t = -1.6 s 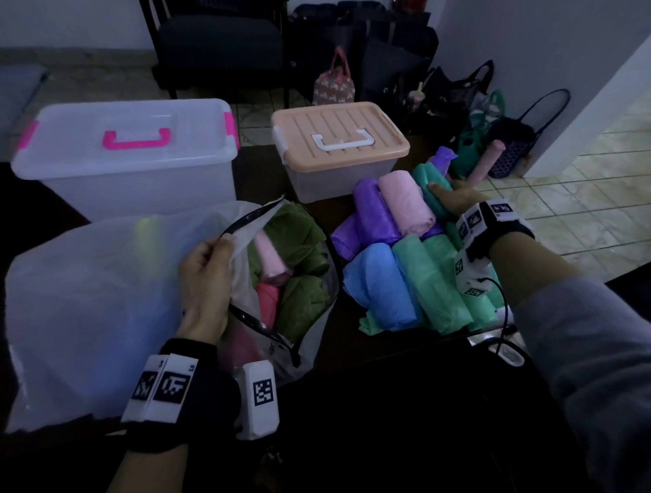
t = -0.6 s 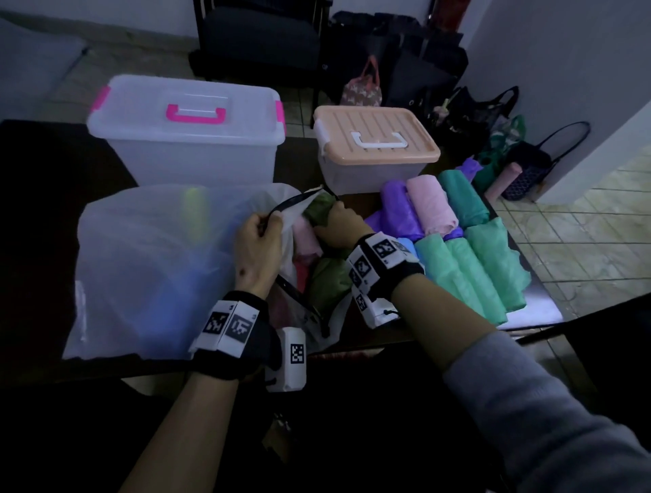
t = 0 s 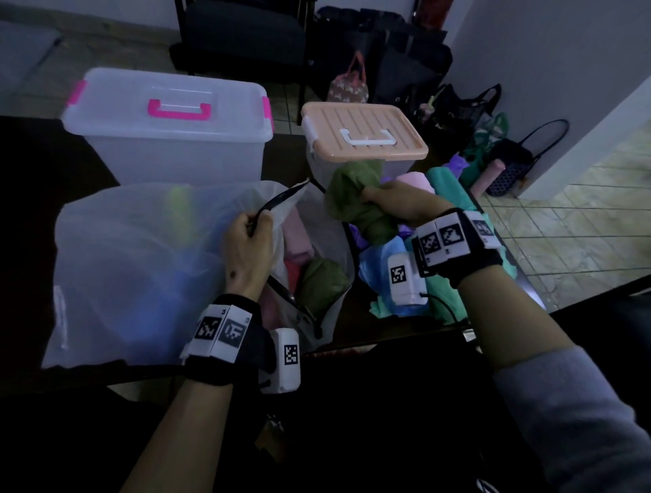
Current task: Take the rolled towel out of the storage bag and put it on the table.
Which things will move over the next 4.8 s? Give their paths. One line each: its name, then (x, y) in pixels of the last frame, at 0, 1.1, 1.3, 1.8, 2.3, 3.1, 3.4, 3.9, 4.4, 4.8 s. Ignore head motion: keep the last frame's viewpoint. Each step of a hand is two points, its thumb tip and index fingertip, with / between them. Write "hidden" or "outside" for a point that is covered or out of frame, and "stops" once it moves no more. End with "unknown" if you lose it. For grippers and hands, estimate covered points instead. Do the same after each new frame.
olive green rolled towel: (321, 285) (321, 285) (316, 284) (327, 268) (390, 172) (386, 197) stops
light pink rolled towel: (296, 236) (296, 236) (296, 236) (296, 236) (296, 236) (296, 236) (293, 232) (298, 237) (380, 239) (429, 250)
right hand: (360, 193)/(363, 201) (347, 214)/(354, 215) (329, 265)/(339, 271) (321, 243)/(337, 248) (378, 171)/(394, 168) (335, 197)/(332, 214) (292, 232)/(292, 244) (288, 226)/(302, 235) (372, 234)/(379, 242) (420, 245)/(447, 227)

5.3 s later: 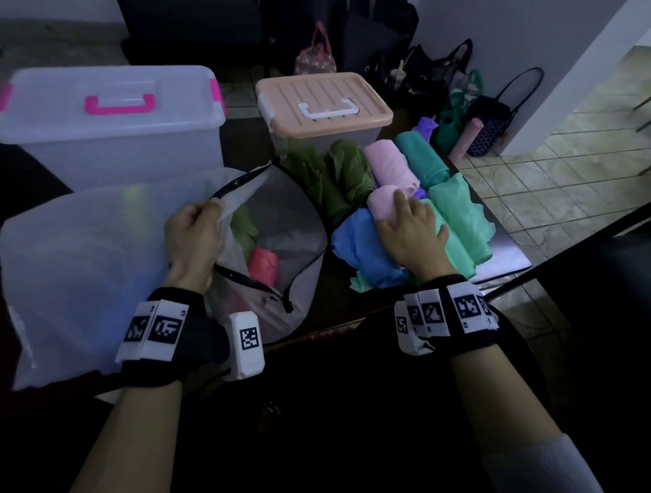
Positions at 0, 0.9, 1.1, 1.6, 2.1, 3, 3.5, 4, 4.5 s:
translucent zippered storage bag: (148, 266) (135, 273) (132, 272) (146, 270) (148, 270) (139, 267) stops
light pink rolled towel: (389, 208) (390, 225) stops
olive green rolled towel: (244, 230) (228, 234) (224, 234) (320, 155) (330, 221) (326, 231) (326, 249) stops
olive green rolled towel: hidden hidden hidden (219, 225) (219, 225) (219, 225) (204, 225) (209, 226) (303, 239)
left hand: (216, 200)/(222, 216) (182, 226)/(193, 236) (175, 226)/(189, 228) (162, 235)/(178, 246) (144, 239)/(163, 253) (133, 239)/(147, 249) (137, 238)/(153, 259) (145, 238)/(157, 255) (144, 238)/(159, 250)
right hand: (381, 219)/(401, 188) (210, 249)/(222, 257) (203, 251)/(217, 250) (326, 121)/(319, 125) (330, 232)/(346, 221) (326, 245)/(334, 213) (224, 204)/(229, 218) (208, 211)/(212, 215) (300, 223)/(314, 232)

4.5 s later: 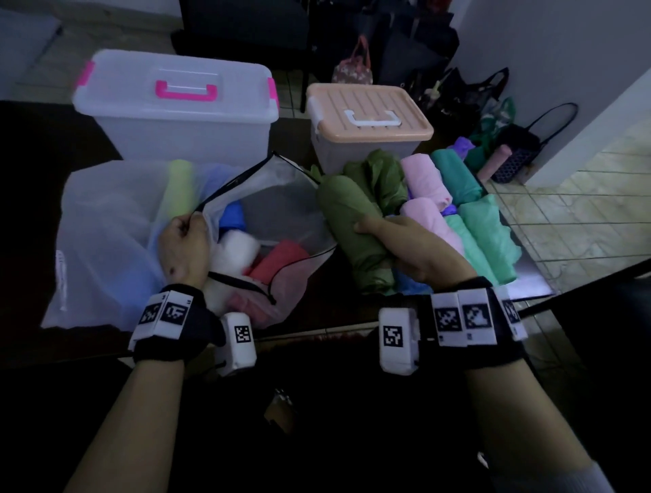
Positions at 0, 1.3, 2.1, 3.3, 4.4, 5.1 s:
translucent zippered storage bag: (183, 239) (234, 245) (260, 159) (200, 229) (223, 243) (224, 237)
olive green rolled towel: (356, 232) (376, 217) (393, 220) stops
yellow-green rolled towel: (178, 189) (178, 189) hidden (300, 192) (341, 162) (471, 209)
left hand: (194, 215)/(204, 229) (174, 187)/(172, 201) (228, 56)/(241, 63) (82, 166)/(16, 153) (195, 220)/(205, 235) (195, 227)/(190, 232)
right hand: (343, 220)/(350, 231) (356, 196)/(376, 173) (358, 194)/(374, 176) (305, 207)/(307, 181) (334, 158)/(333, 167) (463, 229)/(498, 218)

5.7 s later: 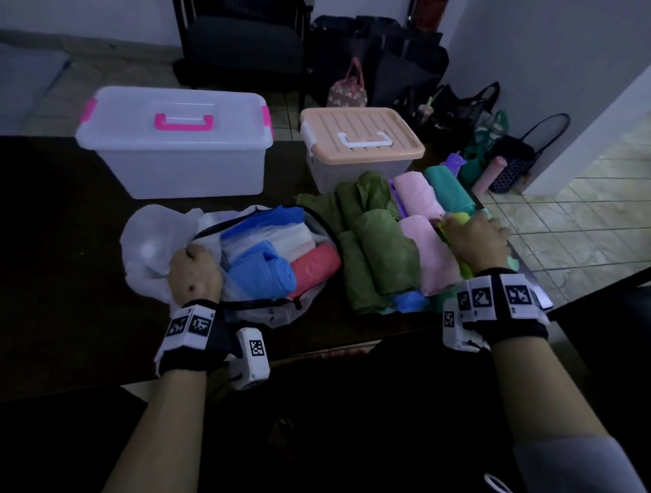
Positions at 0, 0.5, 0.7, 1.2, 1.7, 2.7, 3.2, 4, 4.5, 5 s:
translucent zippered storage bag: (222, 262) (212, 261) (211, 262) (206, 263) (221, 264) (220, 263) (215, 264) (210, 269) (210, 269) (215, 268)
yellow-green rolled towel: (460, 236) (446, 253) stops
light blue rolled towel: (261, 270) (238, 272) (245, 282) (260, 273) (404, 164) (402, 185) stops
white rolled towel: (285, 242) (285, 242) (285, 242) (285, 242) (285, 242) (285, 242) (285, 242) (246, 267) (244, 272) (261, 243)
left hand: (191, 254)/(188, 259) (193, 248)/(197, 260) (191, 242)/(194, 253) (183, 236)/(186, 248) (186, 244)/(189, 254) (189, 245)/(192, 256) (188, 247)/(193, 257) (181, 250)/(197, 262) stops
right hand: (449, 213)/(478, 217) (220, 288)/(233, 250) (234, 304)/(238, 260) (249, 287)/(266, 265) (391, 160)/(414, 169) (404, 179)/(419, 188) (279, 247)/(262, 235) (248, 285)/(255, 251) (248, 291)/(259, 252) (246, 250)/(273, 241)

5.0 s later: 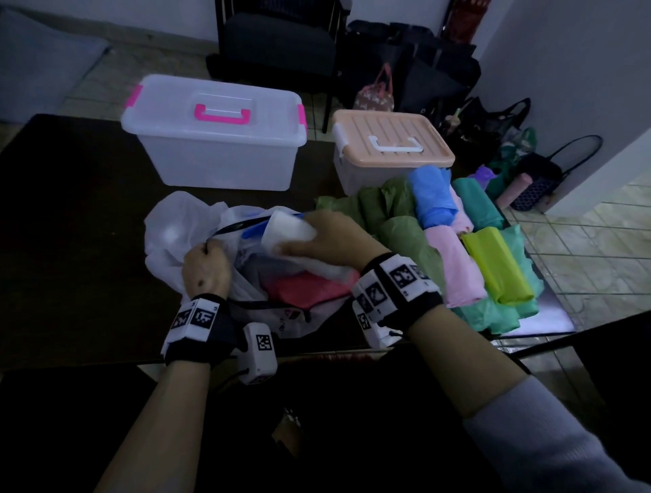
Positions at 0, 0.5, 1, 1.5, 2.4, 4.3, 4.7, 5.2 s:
translucent zippered storage bag: (239, 259) (240, 260) (241, 260) (238, 260) (239, 261) (219, 261) (213, 260) (212, 256)
white rolled towel: (295, 239) (463, 209) (481, 234) (477, 235) (488, 253) stops
coral red rolled towel: (309, 288) (309, 288) (309, 288) (309, 288) (303, 291) (341, 205) stops
dark blue rolled towel: (260, 228) (260, 228) (260, 228) (260, 228) (260, 228) (260, 228) (226, 210) (232, 214)
left hand: (210, 242)/(213, 254) (214, 249)/(209, 251) (211, 242)/(209, 252) (210, 250)/(208, 252) (213, 250)/(208, 251) (176, 239)/(180, 252) (191, 229)/(200, 246) (196, 221)/(208, 243)
right hand: (275, 244)/(300, 238) (447, 182)/(460, 205) (459, 225)/(498, 236) (465, 228)/(490, 224) (309, 310)/(283, 276) (312, 196)/(303, 192) (254, 219)/(259, 203) (246, 237)/(269, 213)

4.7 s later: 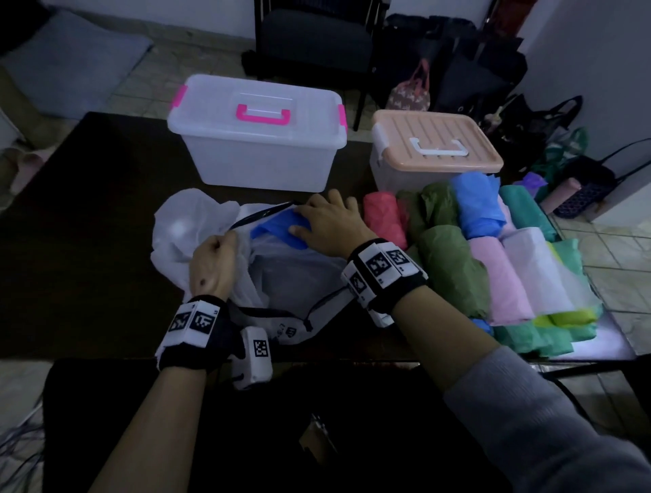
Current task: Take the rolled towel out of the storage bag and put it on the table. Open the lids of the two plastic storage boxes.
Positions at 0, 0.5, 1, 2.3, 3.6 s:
translucent zippered storage bag: (249, 262) (249, 258) (259, 252) (256, 252) (134, 247)
dark blue rolled towel: (285, 227) (287, 232) (357, 198) (508, 189) hidden
left hand: (230, 230)/(238, 247) (235, 222)/(245, 245) (239, 224)/(242, 243) (242, 228)/(225, 240) (90, 256)/(77, 260)
right hand: (291, 222)/(296, 206) (281, 240)/(305, 216) (356, 184)/(359, 190) (474, 164)/(511, 174) (148, 280)/(126, 254)

